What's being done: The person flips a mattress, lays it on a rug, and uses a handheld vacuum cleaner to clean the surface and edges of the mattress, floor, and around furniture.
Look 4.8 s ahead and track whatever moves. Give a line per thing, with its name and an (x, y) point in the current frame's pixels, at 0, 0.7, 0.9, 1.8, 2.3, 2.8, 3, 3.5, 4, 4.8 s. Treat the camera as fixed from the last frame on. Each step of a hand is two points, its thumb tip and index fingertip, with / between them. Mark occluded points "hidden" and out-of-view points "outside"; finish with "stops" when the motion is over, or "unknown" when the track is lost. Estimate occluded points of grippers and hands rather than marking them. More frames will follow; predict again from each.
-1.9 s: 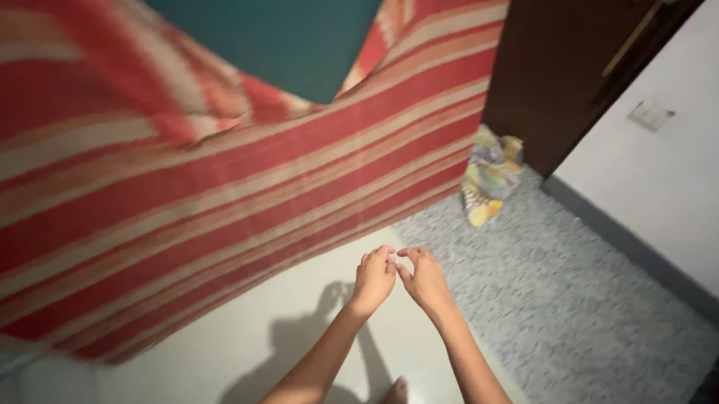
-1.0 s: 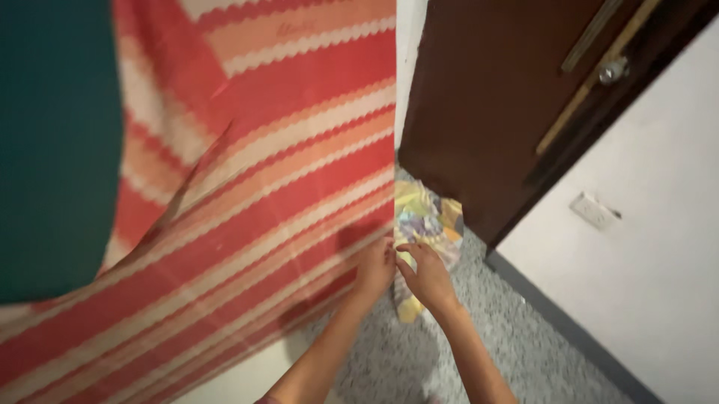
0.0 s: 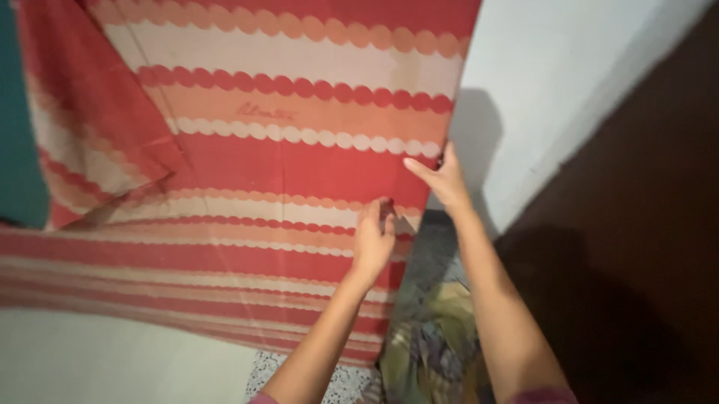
red striped mattress: (242, 157) (254, 173) (243, 170) (220, 211) outside outside outside outside outside outside
left hand: (389, 216)/(387, 200) (312, 209)/(295, 202) (310, 212)/(291, 206) (309, 255)/(266, 248) unknown
right hand: (409, 164)/(428, 140) (369, 187)/(372, 147) (362, 190)/(365, 141) (349, 250)/(356, 182) outside/(352, 400) outside outside outside outside outside

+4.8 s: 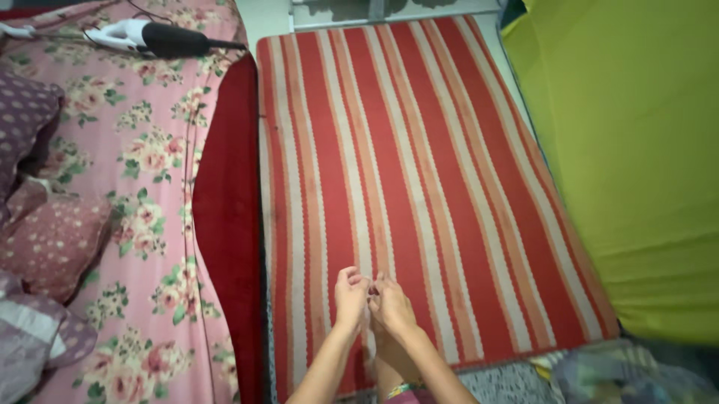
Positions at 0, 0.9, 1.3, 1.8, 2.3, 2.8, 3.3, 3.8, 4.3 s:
blue patterned mattress with yellow underside: (635, 157) (635, 157) (635, 157) (635, 157) (635, 157) (635, 157) (635, 157) outside outside
left hand: (366, 278)/(356, 267) (375, 128)/(370, 123) (412, 79)/(413, 74) (536, 104)/(542, 99) (686, 167)/(691, 168) outside outside outside outside
right hand: (371, 299)/(376, 280) (379, 133)/(376, 122) (416, 79)/(417, 71) (536, 104)/(544, 101) (679, 171)/(685, 172) outside outside outside outside

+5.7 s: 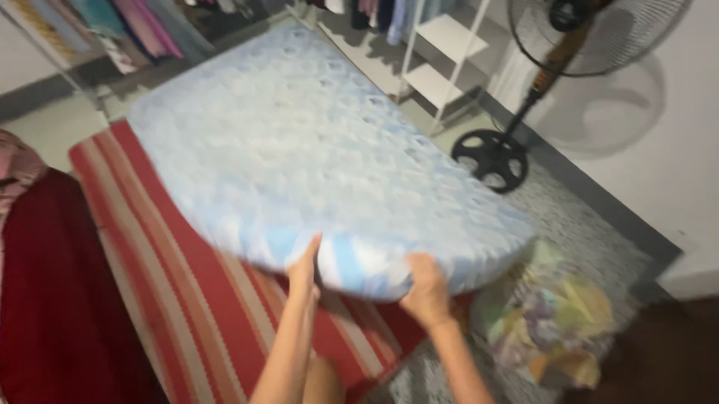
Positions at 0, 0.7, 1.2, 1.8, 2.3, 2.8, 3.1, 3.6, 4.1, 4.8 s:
blue patterned mattress with yellow underside: (320, 168) (317, 202) (292, 238) (290, 277) (243, 215) stops
left hand: (316, 236)/(309, 236) (305, 331)/(305, 331) (184, 399)/(182, 390) outside (201, 394)/(199, 386) (333, 305)/(330, 298) (402, 270)/(398, 264) (437, 182)/(435, 180) (406, 71)/(404, 71) (362, 37)/(360, 37)
right hand: (398, 280)/(405, 260) (345, 357)/(334, 345) outside outside outside (331, 358)/(336, 337) (402, 305)/(406, 283) (437, 200)/(443, 180) (409, 87)/(409, 74) (374, 31)/(370, 24)

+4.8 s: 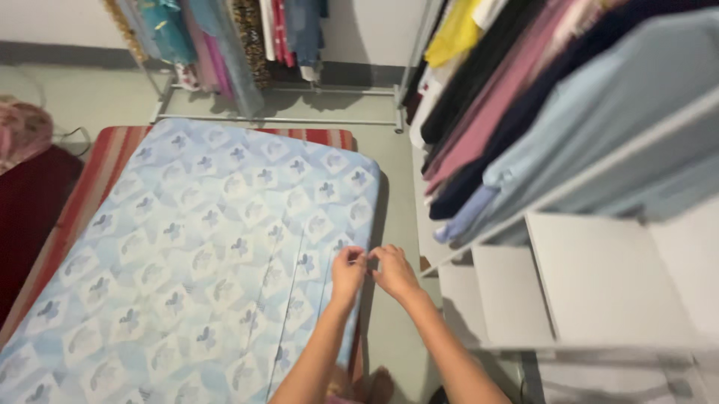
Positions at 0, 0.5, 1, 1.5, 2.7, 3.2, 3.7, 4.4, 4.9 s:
blue patterned mattress with yellow underside: (202, 269) (202, 269) (202, 269) (260, 206) (171, 391) stops
black and white handheld vacuum: outside outside outside outside outside outside outside (6, 153) (37, 162)
left hand: (363, 256)/(363, 253) (377, 200)/(379, 204) (376, 198)/(375, 197) (366, 203)/(365, 202) (235, 151)/(233, 149) (81, 103)/(82, 101) (18, 107)/(17, 107) outside outside
right hand: (370, 273)/(372, 259) (384, 214)/(386, 204) (377, 219)/(389, 220) (373, 213)/(375, 208) (244, 149)/(238, 145) (92, 103)/(85, 99) (45, 105)/(35, 103) outside outside

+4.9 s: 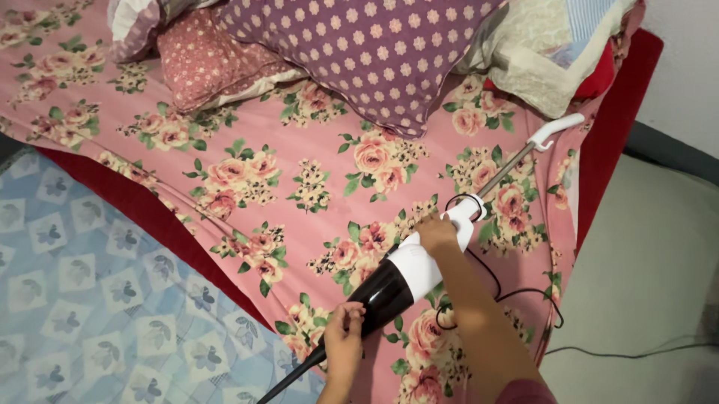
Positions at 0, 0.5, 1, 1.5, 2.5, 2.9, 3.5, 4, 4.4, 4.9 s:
black and white handheld vacuum: (407, 275) (410, 292) (303, 367) outside outside outside outside outside outside outside
left hand: (356, 310)/(361, 308) (339, 324)/(344, 321) (264, 389)/(270, 379) outside outside outside outside outside outside outside
right hand: (425, 236)/(420, 228) (437, 263)/(431, 244) (349, 378)/(345, 345) outside outside outside outside outside outside outside

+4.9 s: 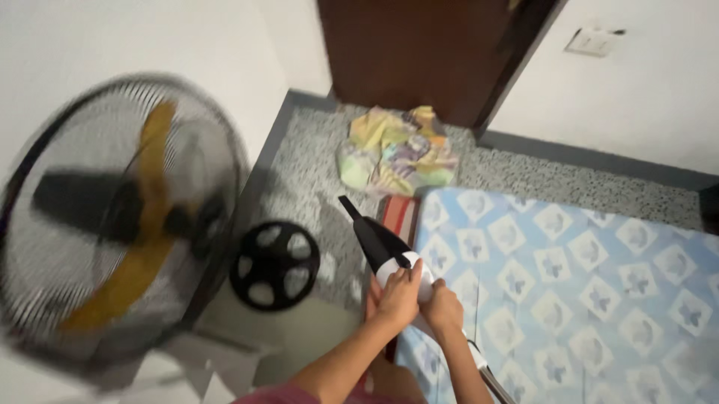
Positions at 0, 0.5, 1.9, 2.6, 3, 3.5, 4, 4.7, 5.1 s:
black and white handheld vacuum: (395, 264) (475, 207) outside outside outside outside outside outside (326, 401)
left hand: (412, 297)/(418, 258) (473, 237)/(496, 212) outside outside outside outside (372, 389)/(379, 386) (330, 372)/(325, 402) (319, 359)/(318, 395)
right hand: (420, 295)/(435, 286) (480, 248)/(499, 246) outside outside outside outside (419, 371)/(424, 383) (348, 373)/(332, 374) (331, 362)/(325, 362)

